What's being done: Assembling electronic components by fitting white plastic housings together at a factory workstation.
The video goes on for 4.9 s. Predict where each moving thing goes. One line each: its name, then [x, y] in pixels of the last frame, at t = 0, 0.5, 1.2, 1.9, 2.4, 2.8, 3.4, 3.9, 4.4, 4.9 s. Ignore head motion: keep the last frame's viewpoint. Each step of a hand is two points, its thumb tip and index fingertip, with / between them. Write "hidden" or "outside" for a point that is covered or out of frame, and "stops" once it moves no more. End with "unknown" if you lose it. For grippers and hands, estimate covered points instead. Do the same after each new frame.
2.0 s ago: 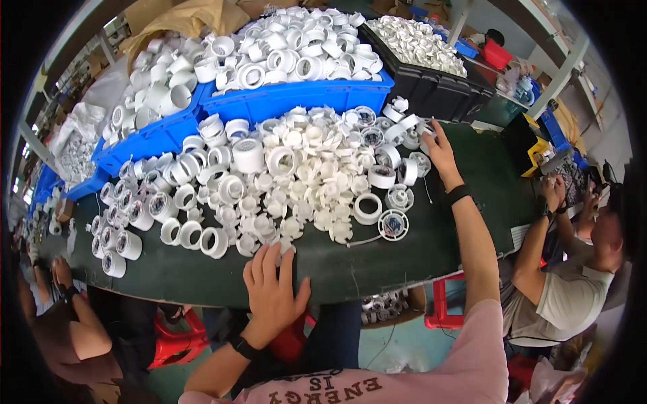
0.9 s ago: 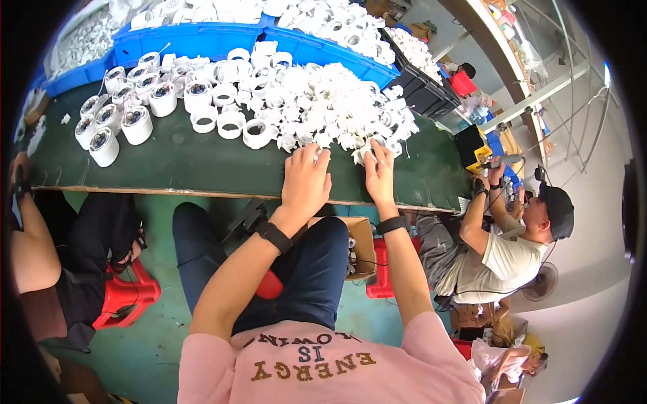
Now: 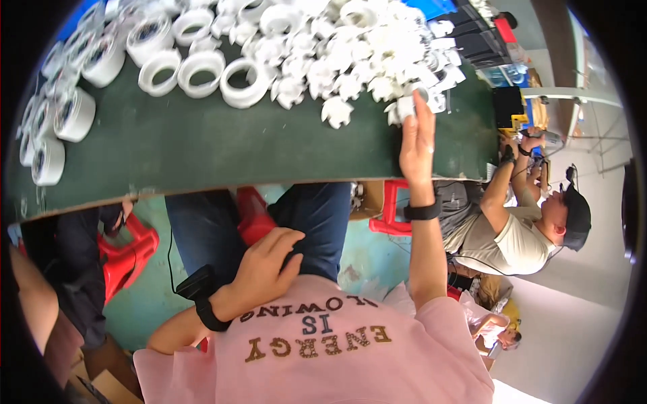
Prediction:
round white wired module: [408, 106] [412, 103] [418, 152] [195, 209] [194, 168] [228, 192] [253, 272] [256, 308] [257, 222] [364, 151]
white petal-shaped insert: [394, 113] [398, 110] [416, 167] [223, 202] [225, 157] [247, 167] [252, 223] hidden hidden hidden
white cylindrical housing sleeve: hidden hidden hidden [355, 3] [357, 40] [280, 169] [288, 235] [290, 263] [276, 201] [352, 125]
left hand: [296, 255]/[301, 236] [296, 258]/[297, 240] [323, 265]/[316, 224] [182, 160]/[226, 176] [182, 114]/[225, 129] [211, 122]/[242, 140] [205, 202]/[250, 173] [220, 247]/[253, 194] [249, 174]/[266, 151] [341, 35]/outside
right hand: [411, 117]/[417, 94] [408, 112]/[411, 89] [435, 136]/[410, 127] [351, 11]/outside [368, 49]/[369, 49] [255, 205]/[279, 133] [275, 265]/[273, 186] [280, 295]/[272, 204] [271, 223]/[289, 125] [375, 136]/[362, 107]

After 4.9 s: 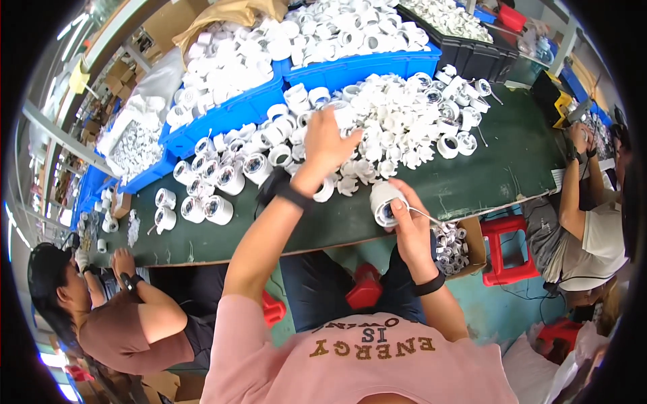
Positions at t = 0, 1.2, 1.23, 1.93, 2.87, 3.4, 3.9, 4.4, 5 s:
round white wired module: [388, 211] [316, 291] [315, 292] [291, 289] [211, 239] [189, 224] stops
white outer shell with bracket: [342, 116] [300, 292] [300, 293] [284, 283] [213, 239] [195, 228] stops
left hand: [364, 138]/[336, 114] [279, 289]/[288, 257] [279, 292]/[287, 259] [302, 284]/[285, 258] [213, 239]/[202, 238] [246, 260]/[230, 249] [329, 300]/[323, 290] [335, 301]/[329, 290] [343, 303]/[338, 291]
right hand: [395, 199]/[391, 182] [316, 320]/[315, 264] [315, 321]/[314, 265] [305, 299]/[290, 267] [300, 297]/[288, 284] [304, 298]/[296, 290] [232, 315]/[249, 208] [240, 317]/[251, 209] [230, 279]/[229, 149]

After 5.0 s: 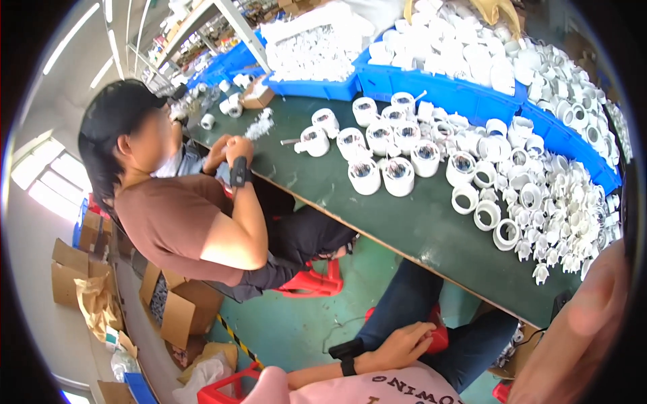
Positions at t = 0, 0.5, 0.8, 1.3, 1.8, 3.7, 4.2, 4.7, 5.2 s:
round white wired module: [595, 276] [595, 276] [595, 276] [595, 276] [595, 276] [595, 276] [595, 276] [592, 274] [586, 295]
left hand: [430, 340]/[434, 327] [429, 337]/[434, 322] [427, 336]/[432, 321] [426, 334]/[431, 321] [427, 333]/[431, 319] [434, 334]/[437, 323] [453, 327]/[458, 318] [495, 310]/[505, 300] [530, 294]/[543, 280]

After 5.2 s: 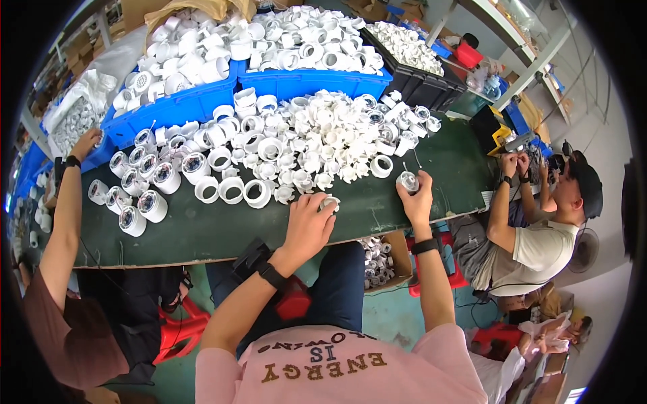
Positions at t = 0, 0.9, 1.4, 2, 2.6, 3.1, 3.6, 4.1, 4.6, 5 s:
white petal-shaped insert: [330, 204] [328, 202] [328, 202] [328, 202] [239, 261] [230, 280] [219, 247] [233, 265] hidden hidden
round white wired module: [408, 182] [337, 197] [339, 193] [349, 192] [245, 254] [223, 275] [212, 250] [221, 268] [234, 270] [242, 276]
white cylindrical housing sleeve: hidden hidden hidden hidden hidden [268, 138] [226, 189] [258, 246] [258, 269] [265, 274]
left hand: [331, 221]/[334, 203] [233, 231]/[228, 220] [236, 231]/[229, 219] [250, 234]/[242, 223] [233, 256]/[267, 259] [206, 262]/[239, 254] [197, 230]/[225, 221] [209, 251]/[232, 241] [218, 250]/[244, 239] [233, 265]/[248, 244]
right hand: [400, 186]/[419, 171] [346, 198]/[343, 177] [343, 195]/[342, 177] [353, 201]/[350, 185] [247, 265]/[250, 233] [269, 135]/[265, 125] [236, 207]/[233, 182] [258, 268]/[255, 221] [258, 289]/[246, 252] [262, 294]/[248, 242]

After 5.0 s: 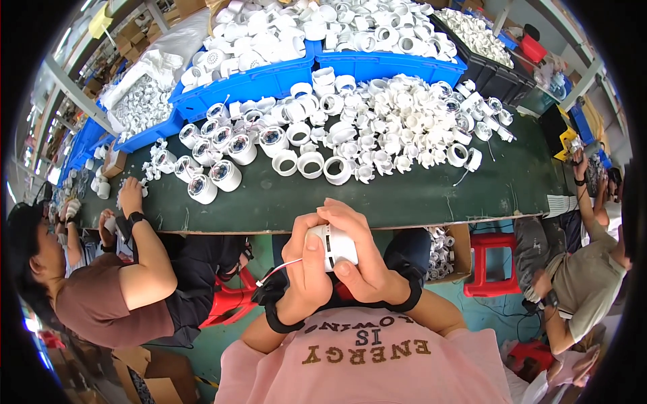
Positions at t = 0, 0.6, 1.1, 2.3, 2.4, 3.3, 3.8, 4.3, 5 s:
round white wired module: [321, 247] [350, 204] [376, 218] [312, 250] [298, 251] [316, 255] [230, 213] [214, 204] [214, 204]
white cylindrical housing sleeve: [343, 248] [351, 190] [367, 204] hidden hidden hidden hidden hidden hidden
white outer shell with bracket: hidden hidden [289, 45] [287, 249] [277, 251] [300, 254] [230, 213] [219, 208] [219, 208]
round white wired module: [472, 159] [472, 159] [472, 159] [472, 159] [472, 159] [472, 159] [474, 161] [454, 177] [421, 173]
left hand: [312, 236]/[327, 218] [354, 217]/[343, 181] [295, 63]/[286, 42] [279, 235]/[288, 223] [269, 243]/[277, 228] [292, 257]/[292, 231] [221, 207]/[227, 204] [302, 203]/[293, 184] [381, 177]/[380, 169]
right hand: [337, 268]/[330, 214] [341, 216]/[358, 178] [357, 222]/[377, 193] [310, 271]/[301, 229] [298, 277]/[290, 230] [308, 277]/[315, 228] [464, 173]/[471, 147] [463, 164]/[455, 161] [410, 185]/[427, 158]

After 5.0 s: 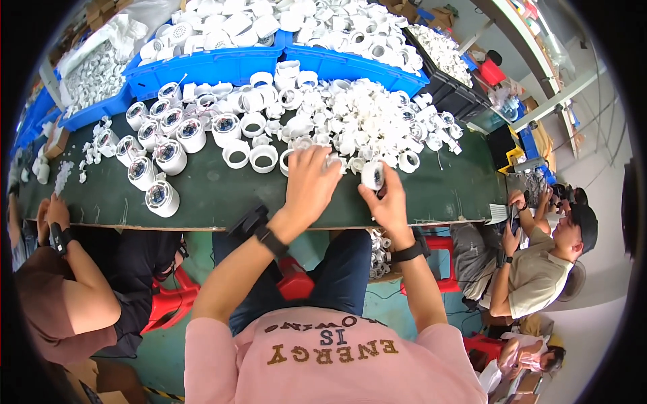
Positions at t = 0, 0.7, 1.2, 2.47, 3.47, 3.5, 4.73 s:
round white wired module: [373, 176] [364, 172] [365, 169] [291, 204] [285, 241] [286, 241] [275, 243]
white petal-shaped insert: [335, 162] [328, 196] [323, 192] stops
white petal-shaped insert: hidden [354, 176] [354, 176] [288, 217] hidden hidden hidden
white cylindrical housing sleeve: hidden hidden hidden [299, 125] [308, 238] [308, 238] [290, 240]
left hand: [335, 176]/[335, 168] [328, 208]/[328, 199] [326, 206]/[328, 195] [266, 195]/[297, 195] [278, 208]/[297, 223] [279, 208]/[298, 222] [261, 213]/[281, 213]
right hand: [362, 186]/[381, 162] [363, 186]/[370, 157] [364, 176]/[369, 153] [290, 126]/[299, 110] [313, 259]/[311, 222] [314, 259]/[312, 221] [285, 261]/[281, 206]

